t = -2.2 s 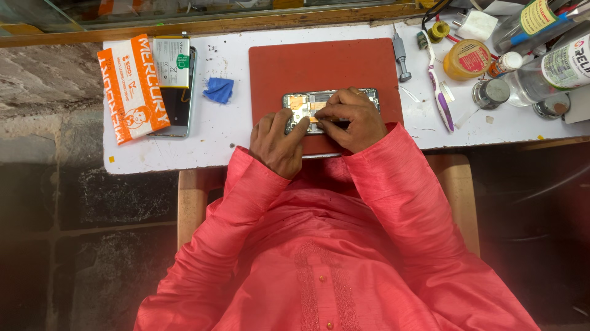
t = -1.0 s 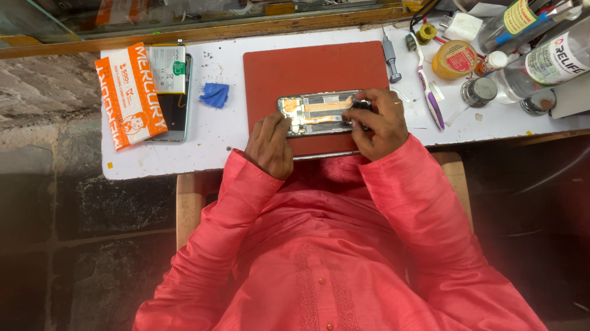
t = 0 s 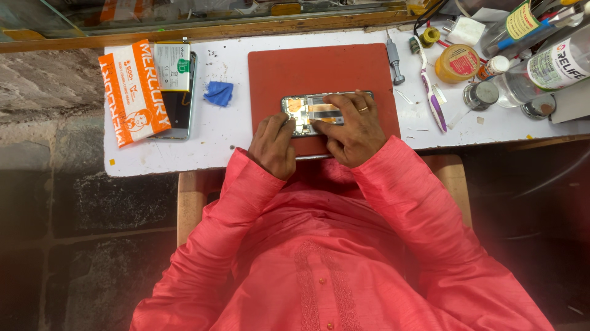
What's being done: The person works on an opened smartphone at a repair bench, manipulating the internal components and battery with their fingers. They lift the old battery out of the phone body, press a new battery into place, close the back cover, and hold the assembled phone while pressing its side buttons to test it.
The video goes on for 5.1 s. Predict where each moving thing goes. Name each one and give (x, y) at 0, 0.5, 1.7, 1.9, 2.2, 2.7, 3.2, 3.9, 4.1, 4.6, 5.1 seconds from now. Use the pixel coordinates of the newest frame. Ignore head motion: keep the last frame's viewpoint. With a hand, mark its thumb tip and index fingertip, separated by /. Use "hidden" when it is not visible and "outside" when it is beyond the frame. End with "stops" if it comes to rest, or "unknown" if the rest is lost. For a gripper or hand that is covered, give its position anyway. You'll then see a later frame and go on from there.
opened smartphone: (327, 114) (340, 116) (347, 110) (350, 112) (356, 109) (360, 105) (359, 100) (356, 98) (356, 98) (353, 99) (351, 105)
silver phone battery with green sticker: (170, 66) (170, 66) (170, 66) (170, 66) (170, 66) (209, 50) (214, 55) (171, 17) outside (297, 69) (376, 86)
orange and white Mercury packet: (134, 93) (134, 93) (134, 93) (134, 93) (134, 93) (134, 93) (150, 51) (200, 62) (195, 54) stops
left hand: (283, 143)/(291, 121) (299, 145)/(307, 122) (314, 138)/(304, 100) (318, 137)/(308, 99) (276, 100)/(269, 77) (225, 55)/(186, 18) (210, 29)/outside outside outside (264, 55)/(252, 40) (344, 80)/(335, 69)
right hand: (330, 138)/(316, 126) (337, 142)/(327, 125) (344, 134)/(335, 116) (342, 135)/(337, 117) (347, 133)/(344, 116) (351, 131)/(348, 114) (402, 102)/(407, 84) (381, 110)/(383, 91) (383, 107)/(379, 91) (390, 97)/(395, 88) (391, 87)/(384, 63)

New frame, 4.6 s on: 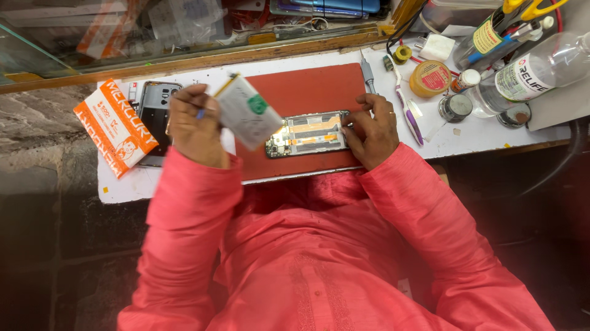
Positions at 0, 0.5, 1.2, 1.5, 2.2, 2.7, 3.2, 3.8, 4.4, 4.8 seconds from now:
silver phone battery with green sticker: (247, 112) (319, 127) (316, 126) (317, 128) (317, 134) (320, 136) (314, 135) stops
left hand: (213, 102)/(199, 90) (292, 121)/(283, 111) (383, 182)/(363, 153) (382, 189)/(366, 169) (379, 194)/(368, 163) (309, 121)/(304, 111) (305, 116)/(307, 105) (312, 119)/(312, 112) stops
right hand: (345, 131)/(348, 122) (337, 126)/(330, 103) (326, 114)/(309, 105) (325, 116)/(309, 108) (326, 122)/(311, 114) (330, 124)/(316, 113) (333, 133)/(320, 110) (333, 138)/(323, 115) (328, 136)/(320, 116) (322, 141)/(316, 131)

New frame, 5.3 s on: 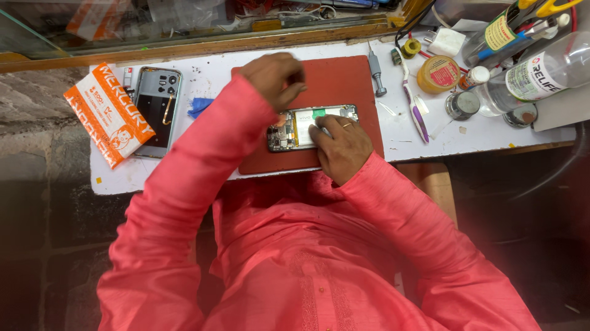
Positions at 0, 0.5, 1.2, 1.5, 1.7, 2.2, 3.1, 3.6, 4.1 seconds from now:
opened smartphone: (312, 129) (312, 128) (314, 128) (308, 111) (308, 84) (312, 86) stops
silver phone battery with green sticker: (319, 127) (320, 127) (323, 126) (317, 117) (312, 96) stops
left hand: (303, 88)/(298, 84) (316, 177)/(314, 148) (320, 174)/(312, 145) (309, 158)/(284, 128) (304, 109)/(275, 78) (311, 80)/(312, 68) (327, 80)/(321, 64) (327, 79)/(321, 66) (322, 76)/(315, 64)
right hand: (320, 143)/(312, 130) (322, 139)/(324, 106) (320, 132)/(326, 109) (328, 110)/(329, 101) (329, 98)/(331, 91) (335, 86)/(346, 70) (343, 80)/(343, 73) (344, 83)/(343, 75) (340, 78)/(349, 70)

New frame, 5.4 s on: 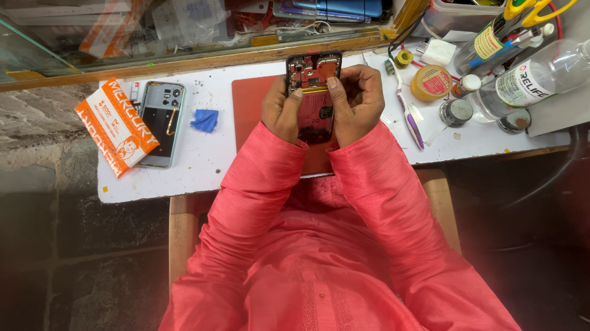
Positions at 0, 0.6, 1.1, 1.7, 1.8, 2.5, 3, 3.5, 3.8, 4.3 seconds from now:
left hand: (298, 91)/(308, 77) (309, 88)/(309, 76) (317, 87)/(309, 69) (319, 88)/(305, 69) (319, 89)/(306, 70) stops
right hand: (331, 80)/(345, 73) (333, 83)/(347, 72) (325, 97)/(333, 77) (332, 94)/(338, 83) (334, 93)/(335, 86) (341, 98)/(336, 90) (340, 97)/(336, 90) (336, 98)/(338, 90) (334, 87)/(349, 77) (331, 88)/(346, 81)

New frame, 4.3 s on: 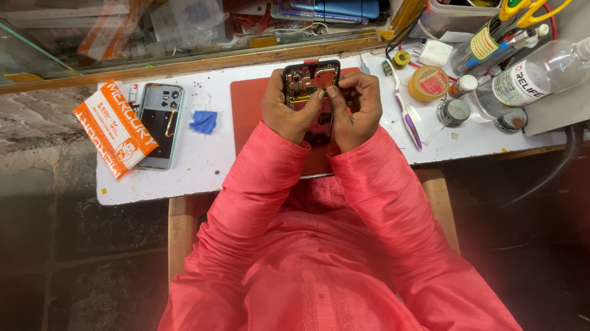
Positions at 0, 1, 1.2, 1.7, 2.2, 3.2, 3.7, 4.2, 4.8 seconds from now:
left hand: (321, 93)/(306, 74) (322, 93)/(306, 73) (322, 93)/(306, 73) (322, 95)/(307, 75) (315, 90)/(298, 68) (325, 103)/(323, 94) (320, 103)/(318, 93) (312, 112)/(314, 93) (304, 101)/(305, 90)
right hand: (330, 89)/(345, 82) (332, 89)/(350, 81) (336, 93)/(352, 83) (332, 92)/(352, 92) (328, 105)/(338, 82) (310, 131)/(312, 106) stops

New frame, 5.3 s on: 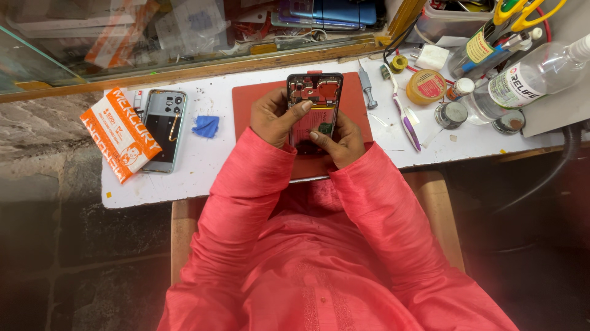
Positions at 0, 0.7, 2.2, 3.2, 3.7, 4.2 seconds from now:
opened smartphone: (313, 114) (313, 111) (316, 128) (310, 124) stops
left hand: (306, 106)/(307, 95) (292, 99)/(295, 97) (291, 138)/(297, 127) (292, 132)/(290, 122) stops
right hand: (312, 134)/(314, 113) (312, 132)/(312, 112) (338, 140)/(332, 122) (324, 122)/(321, 116) stops

